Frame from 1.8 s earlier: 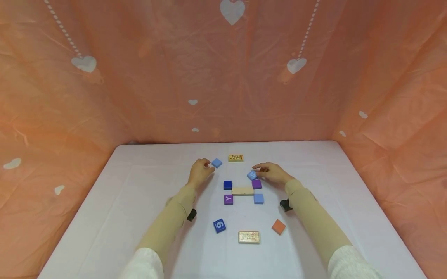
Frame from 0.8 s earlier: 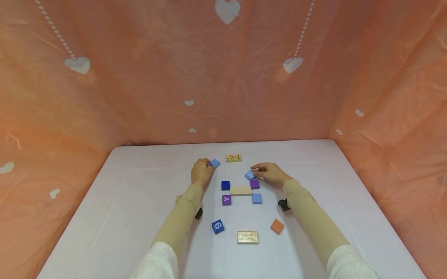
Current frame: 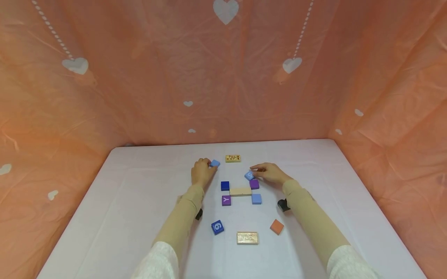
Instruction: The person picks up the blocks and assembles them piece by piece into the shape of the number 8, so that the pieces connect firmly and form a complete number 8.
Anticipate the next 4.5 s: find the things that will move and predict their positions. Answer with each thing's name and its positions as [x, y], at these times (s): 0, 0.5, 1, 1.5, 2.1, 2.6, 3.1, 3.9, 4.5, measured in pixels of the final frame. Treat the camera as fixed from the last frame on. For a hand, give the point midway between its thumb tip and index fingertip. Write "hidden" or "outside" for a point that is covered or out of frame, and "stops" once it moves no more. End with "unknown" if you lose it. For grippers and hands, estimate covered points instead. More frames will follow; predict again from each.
light blue square block: [215, 164] [217, 165] [221, 169] [224, 173] [225, 173] [226, 175] stops
left hand: [210, 166] [211, 167] [216, 170] [219, 173] [219, 173] [220, 174] stops

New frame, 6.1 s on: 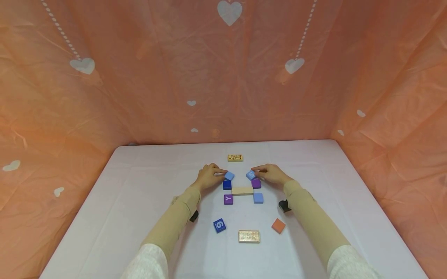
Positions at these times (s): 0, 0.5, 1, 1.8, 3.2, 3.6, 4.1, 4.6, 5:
right hand: [250, 172] [250, 172] [250, 172] [250, 172] [242, 160] [242, 161] [242, 163] [245, 166] [246, 169]

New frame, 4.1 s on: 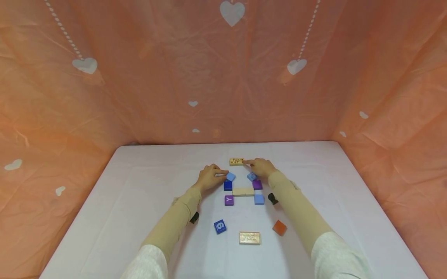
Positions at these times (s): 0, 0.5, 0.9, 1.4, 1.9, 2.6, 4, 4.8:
wooden tile with dark printed picture: [237, 162] [238, 165] [239, 167] [240, 168] stops

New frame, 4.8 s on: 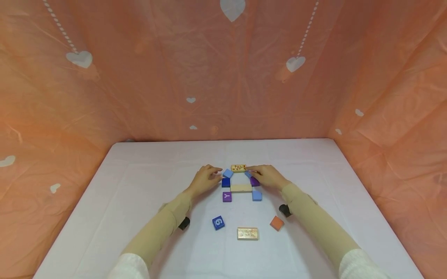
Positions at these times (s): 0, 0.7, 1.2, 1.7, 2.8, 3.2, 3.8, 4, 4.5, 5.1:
orange square block: [277, 222] [277, 222] [277, 222] [277, 222] [277, 222] [277, 222] [276, 223] [275, 222] [269, 216] [260, 209]
left hand: [220, 174] [222, 185] [223, 193] [223, 195] stops
right hand: [245, 171] [247, 177] [250, 185] [254, 192] [272, 214] [277, 219] [276, 221] [274, 220] [268, 216] [260, 211]

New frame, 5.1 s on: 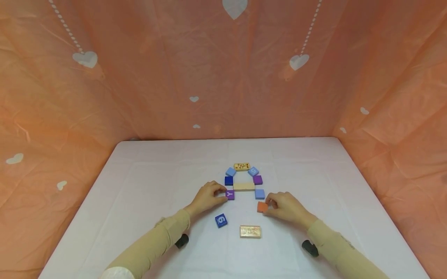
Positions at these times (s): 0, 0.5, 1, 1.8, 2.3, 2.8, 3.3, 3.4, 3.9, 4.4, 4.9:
dark blue block with white 6: [221, 220] [221, 220] [221, 220] [221, 220] [221, 220] [221, 220] [221, 220] [222, 220] [223, 218] [232, 210] [233, 206]
left hand: [225, 195] [225, 195] [225, 195] [225, 195] [221, 194] [218, 208] [214, 223] [214, 223] [217, 220] [225, 213] [227, 210]

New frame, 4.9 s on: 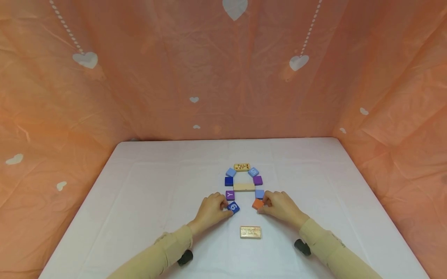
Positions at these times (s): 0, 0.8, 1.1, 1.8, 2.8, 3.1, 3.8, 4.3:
pale wooden tile with faint print: [251, 232] [251, 232] [251, 232] [251, 232] [249, 226] [248, 220] [246, 214] [247, 213]
right hand: [258, 208] [258, 208] [258, 207] [255, 210] [248, 229] [246, 223] [245, 217] [245, 216]

